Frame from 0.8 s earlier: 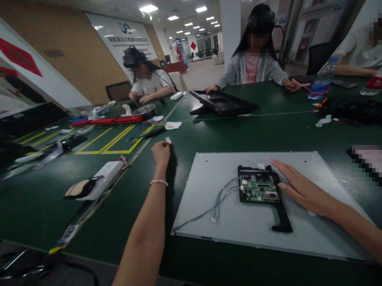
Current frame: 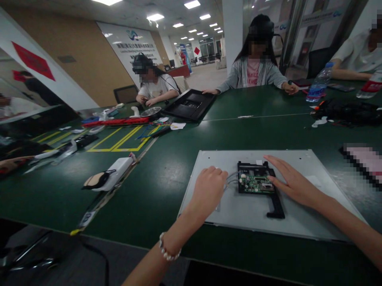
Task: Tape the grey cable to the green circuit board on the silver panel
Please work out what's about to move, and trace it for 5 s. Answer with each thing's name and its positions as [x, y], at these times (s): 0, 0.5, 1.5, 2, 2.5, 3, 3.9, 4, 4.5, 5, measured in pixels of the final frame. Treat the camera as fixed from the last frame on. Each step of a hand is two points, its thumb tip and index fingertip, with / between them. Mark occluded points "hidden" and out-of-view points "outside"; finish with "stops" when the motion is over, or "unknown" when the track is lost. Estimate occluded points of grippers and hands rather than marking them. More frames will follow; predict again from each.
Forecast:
silver panel: [264, 191] [264, 191] [264, 191] [264, 191] [264, 191] [264, 191] [265, 192] [260, 192] [233, 187] [208, 180]
grey cable: [229, 180] [191, 211] [217, 200] [193, 211] stops
long white tape strip: [207, 149] [225, 184] [222, 189] [222, 187] [220, 184] [229, 194] [220, 188] stops
left hand: [221, 179]/[225, 183] [231, 197]/[233, 191] [217, 202]/[222, 189] [220, 204]/[228, 190] [223, 198]/[226, 187] [225, 197]/[227, 188] [356, 261]/[344, 229] [355, 261]/[339, 226] [325, 245]/[301, 208] [271, 227]/[259, 196]
right hand: [271, 179]/[264, 158] [240, 196]/[228, 186] [232, 198]/[226, 199] [232, 201]/[227, 200] [236, 244]/[230, 206] [268, 217]/[256, 193] unknown

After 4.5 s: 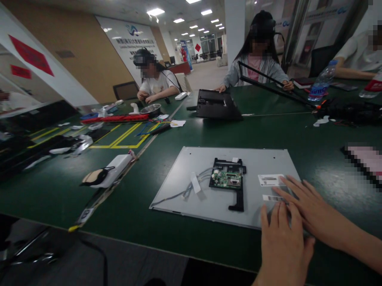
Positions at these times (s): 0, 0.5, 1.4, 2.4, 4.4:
silver panel: [230, 185] [204, 178] [183, 172] hidden [184, 174]
green circuit board in black bracket: [226, 176] [226, 176] [226, 176] [170, 153] [228, 159]
grey cable: [188, 189] [188, 189] [188, 189] [188, 189] [152, 155]
left hand: [317, 242]/[296, 206] [266, 224]/[255, 193] [210, 199]/[209, 180] [180, 158]/[172, 151] [155, 145]/[153, 145]
right hand: [292, 209]/[276, 191] [252, 196]/[242, 181] [214, 187]/[212, 173] unknown

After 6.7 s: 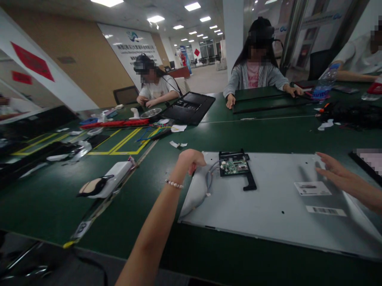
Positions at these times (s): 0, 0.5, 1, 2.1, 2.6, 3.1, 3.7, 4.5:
silver panel: [272, 197] [281, 196] [283, 197] [274, 198] stops
green circuit board in black bracket: [234, 165] [234, 165] [234, 165] [262, 182] [264, 183] stops
left hand: [206, 171]/[200, 173] [210, 171]/[202, 176] [228, 156]/[219, 148] [245, 198]/[248, 162] [248, 201]/[247, 162] [248, 204]/[245, 162] [189, 148]/[184, 138] [184, 145]/[185, 148]
right hand: [317, 167]/[318, 154] [315, 169]/[318, 155] [314, 171]/[316, 157] [304, 175]/[305, 158] unknown

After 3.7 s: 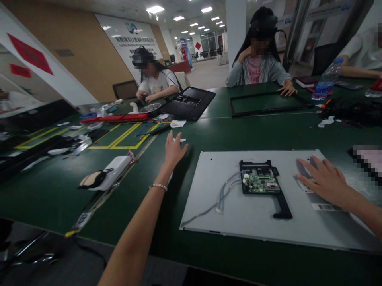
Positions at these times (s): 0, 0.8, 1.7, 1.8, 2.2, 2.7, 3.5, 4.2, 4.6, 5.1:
long white tape strip: [172, 139] [171, 139] [220, 148] [219, 151] [219, 152] [215, 164] stops
short white tape strip: [183, 141] hidden hidden [224, 161] [225, 161] [231, 168] [231, 168] [231, 168] [232, 167] hidden
left hand: [187, 144]/[182, 133] [182, 141]/[184, 143] [220, 157]/[225, 158] [222, 163]/[226, 164] [225, 166]/[229, 165] [225, 168]/[229, 160] [221, 161]/[221, 154] [227, 168]/[229, 167] [223, 164]/[226, 164] [225, 168]/[228, 164]
right hand: [299, 177]/[301, 161] [300, 179]/[300, 162] [298, 176]/[299, 160] [298, 177]/[299, 160] [298, 178]/[300, 161] [300, 178]/[300, 162] [298, 176]/[300, 161] [292, 166]/[291, 151] [235, 171]/[230, 171] [242, 160]/[236, 162]

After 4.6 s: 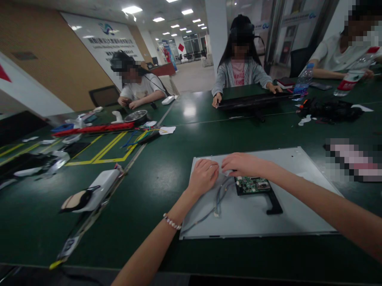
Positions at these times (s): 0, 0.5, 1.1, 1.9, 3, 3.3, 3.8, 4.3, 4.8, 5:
long white tape strip: [210, 172] [210, 172] [210, 172] [210, 172] [223, 182] [221, 187] [222, 190] [224, 193] stops
short white tape strip: [226, 172] hidden hidden hidden hidden [241, 162] stops
left hand: [217, 169]/[220, 169] [219, 173]/[222, 169] [239, 198]/[240, 170] [223, 172]/[224, 157] [216, 173]/[215, 173] [215, 179]/[216, 178] [215, 185]/[220, 185] [223, 197]/[223, 190] stops
right hand: [229, 175]/[225, 176] [234, 164]/[229, 166] [244, 162]/[240, 164] [244, 166]/[238, 165] [237, 182]/[224, 173] [234, 200]/[227, 196] [232, 201]/[230, 204] [231, 239]/[227, 222] [233, 222]/[223, 215] [231, 226]/[227, 220]

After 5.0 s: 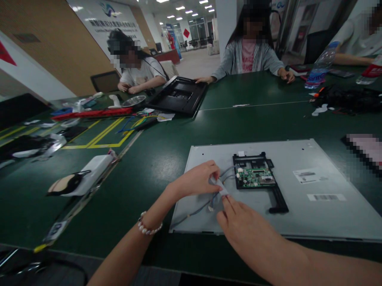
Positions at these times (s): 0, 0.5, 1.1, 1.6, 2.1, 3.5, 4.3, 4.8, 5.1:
silver panel: [263, 188] [263, 188] [263, 188] [262, 187] [242, 189] [182, 179] [171, 177] stops
green circuit board in black bracket: [254, 175] [254, 175] [254, 175] [256, 176] [234, 176] [174, 167] [165, 162] [160, 153] [159, 154]
long white tape strip: [221, 188] [222, 190] [222, 192] [176, 185] [122, 176] stops
left hand: [221, 190]/[218, 182] [218, 182]/[217, 181] [222, 187]/[217, 180] [239, 191]/[242, 182] [250, 201]/[252, 181] [212, 175]/[214, 160] [178, 170]/[174, 158] [172, 154]/[168, 147] [159, 163]/[153, 154]
right hand: [225, 223]/[221, 216] [224, 225]/[221, 218] [282, 192]/[277, 181] [341, 196]/[345, 174] [310, 214]/[306, 185] [218, 220]/[213, 185] [205, 219]/[202, 188] stops

